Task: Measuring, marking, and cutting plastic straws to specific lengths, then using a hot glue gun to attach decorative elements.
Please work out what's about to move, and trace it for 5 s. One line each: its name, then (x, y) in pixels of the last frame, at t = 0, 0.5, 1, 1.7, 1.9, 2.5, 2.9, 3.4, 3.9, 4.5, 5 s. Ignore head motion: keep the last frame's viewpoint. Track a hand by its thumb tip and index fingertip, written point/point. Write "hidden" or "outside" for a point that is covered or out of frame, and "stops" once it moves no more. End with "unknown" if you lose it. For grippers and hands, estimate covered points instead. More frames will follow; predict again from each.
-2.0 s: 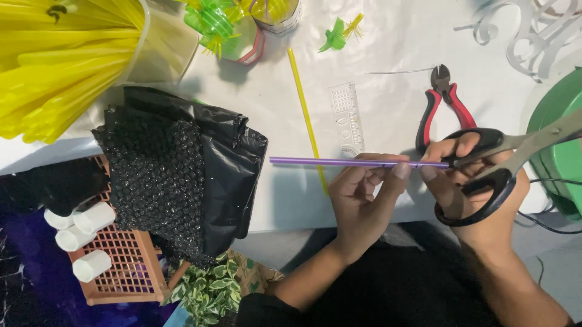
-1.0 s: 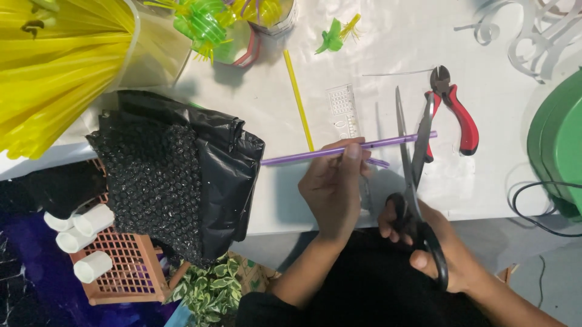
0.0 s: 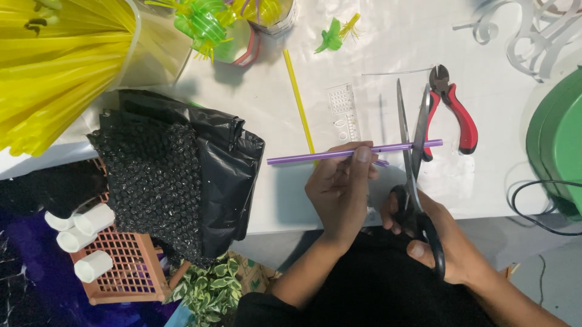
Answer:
black-handled scissors: (412, 186) (411, 186) (407, 180) (394, 172) (403, 188) (400, 188) (401, 188) (401, 187) (401, 186) (385, 174) (420, 181)
long purple straw: (355, 152) (355, 153) (351, 148) (317, 138) (319, 143) (354, 151) (358, 153) (359, 152) (359, 153) (341, 139) (287, 157)
left hand: (364, 153)/(370, 152) (363, 154)/(370, 152) (359, 148)/(370, 153) (338, 130)/(354, 139) (339, 134)/(354, 133) (377, 147)/(386, 140) (381, 150)/(388, 144) (382, 150)/(388, 142) (382, 150)/(388, 144) (364, 135)/(375, 139) (329, 155)/(339, 156)
right hand: (410, 243)/(390, 226) (409, 242)/(389, 221) (404, 213)/(388, 228) (393, 203)/(384, 221) (406, 225)/(384, 224) (403, 228)/(383, 228) (405, 227)/(383, 225) (405, 227)/(380, 223) (405, 225)/(381, 226) (383, 204)/(380, 223) (419, 221)/(407, 220)

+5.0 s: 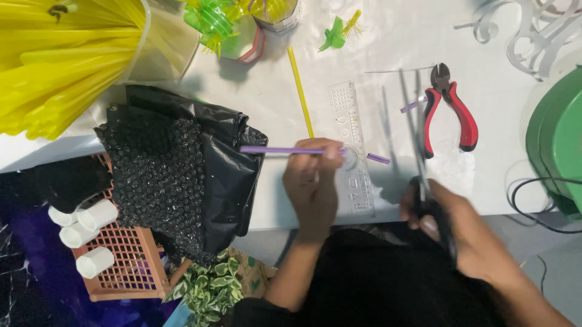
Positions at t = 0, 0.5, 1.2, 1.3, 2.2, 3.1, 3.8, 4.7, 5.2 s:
black-handled scissors: (422, 177) (421, 168) (417, 160) (416, 159) stops
long purple straw: (292, 151) (289, 130) (283, 128) (281, 129) (275, 139) stops
long yellow straw: (307, 118) (307, 118) (307, 118) (307, 118) (307, 118) (372, 167) (391, 191) (398, 203) (401, 198)
short purple straw piece: (378, 159) (378, 159) (378, 159) (378, 159) (375, 161) (440, 153) (435, 157) (434, 159) (431, 155)
left hand: (332, 150)/(342, 152) (305, 165)/(306, 182) (292, 160)/(297, 167) (294, 158)/(302, 158) (296, 150)/(293, 163) (369, 133)/(373, 118) (406, 169)/(409, 159) (426, 174)/(429, 153) (425, 170)/(424, 153)
right hand: (421, 217)/(409, 217) (439, 206)/(450, 188) (434, 188)/(452, 172) (435, 189)/(451, 169) (381, 160)/(374, 155) (433, 158)/(456, 127) (433, 154)/(447, 137) (432, 150)/(443, 134) (429, 140)/(438, 129)

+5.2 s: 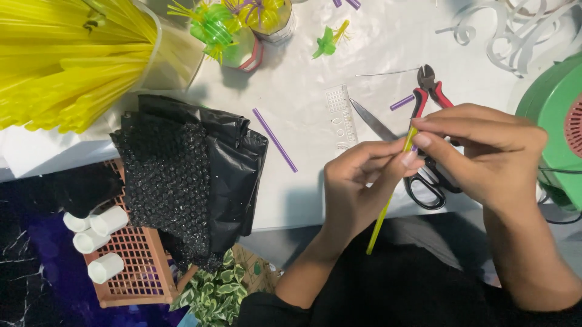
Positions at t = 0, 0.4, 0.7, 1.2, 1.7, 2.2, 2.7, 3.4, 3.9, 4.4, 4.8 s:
long yellow straw: (392, 191) (396, 189) (400, 188) (400, 193) (396, 194) (394, 190) (390, 188) (389, 187) (384, 181) (335, 195) (340, 184)
short purple straw piece: (416, 147) (422, 145) (424, 142) (424, 150) (424, 149) (422, 149) (420, 149) (418, 149) (413, 138) (376, 78) (365, 84)
left hand: (409, 160)/(409, 146) (418, 160)/(413, 148) (415, 164)/(413, 153) (419, 168)/(412, 153) (420, 170)/(408, 156) (411, 163)/(410, 148) (405, 161)/(407, 159) (406, 161)/(410, 164) (397, 157)/(400, 165) (352, 166)/(356, 179) (361, 160)/(365, 163)
right hand: (414, 134)/(421, 123) (421, 130)/(428, 123) (418, 138)/(436, 110) (419, 141)/(432, 123) (417, 143)/(428, 127) (420, 135)/(430, 123) (416, 133)/(427, 123) (414, 134)/(425, 125) (412, 130)/(420, 116) (382, 75)/(387, 62) (423, 193)/(443, 170)

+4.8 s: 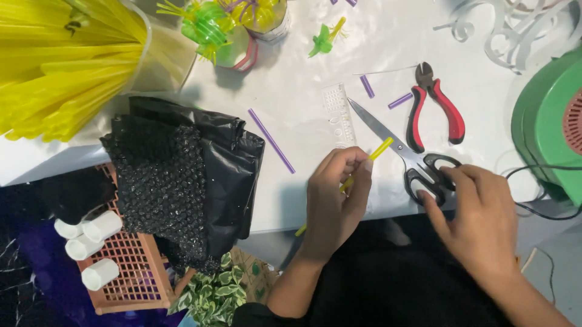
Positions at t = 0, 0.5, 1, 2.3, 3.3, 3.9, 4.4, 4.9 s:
black-handled scissors: (406, 154) (477, 205) (435, 210) (402, 190) (395, 179) (391, 171) (385, 167) (385, 167)
long yellow straw: (345, 187) (338, 173) (362, 180) (340, 179) (308, 157) (327, 169) (408, 188) (428, 164)
left hand: (368, 162)/(371, 166) (370, 152)/(372, 156) (403, 161)/(404, 172) (384, 158)/(384, 166) (320, 168)/(312, 151) (336, 173)/(331, 165) (416, 193)/(412, 180) (429, 166)/(428, 149)
right hand: (428, 193)/(447, 170) (462, 254)/(457, 232) (447, 268)/(432, 242) (404, 224)/(403, 232) (408, 222)/(428, 186) (420, 190)/(429, 169) (414, 200)/(414, 185) (410, 193)/(406, 176)

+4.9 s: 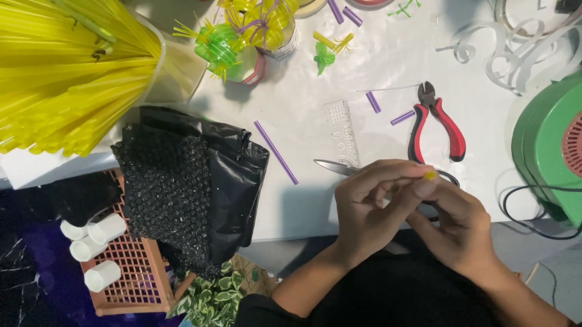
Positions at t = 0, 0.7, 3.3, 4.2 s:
long purple straw: (276, 152) (305, 138) hidden hidden
long yellow straw: (425, 181) (410, 180) hidden hidden
left hand: (424, 185)/(424, 168) (289, 160)/(297, 149) (320, 143)/(319, 137) (367, 103)/(363, 104)
right hand: (407, 207)/(404, 191) (407, 187)/(408, 180) (460, 41)/(457, 32) (394, 65)/(394, 66)

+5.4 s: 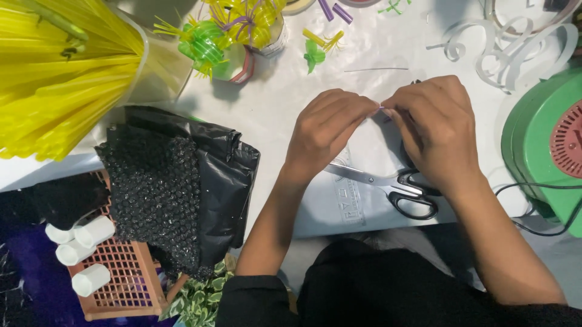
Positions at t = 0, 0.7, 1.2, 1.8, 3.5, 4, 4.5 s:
short purple straw piece: (381, 107) (392, 53) (395, 57) (399, 62) stops
small green straw flower: (314, 55) (314, 55) (319, 60) (378, 125) (388, 120) (385, 122) (389, 131)
left hand: (372, 111)/(375, 106) (298, 71)/(300, 53) (312, 64)/(311, 48) (362, 129)/(365, 118) (381, 134)/(375, 115) (380, 135)/(375, 117) (385, 144)/(381, 126)
right hand: (387, 104)/(389, 103) (406, 46)/(397, 45) (373, 55)/(365, 51) (406, 137)/(408, 126) unknown

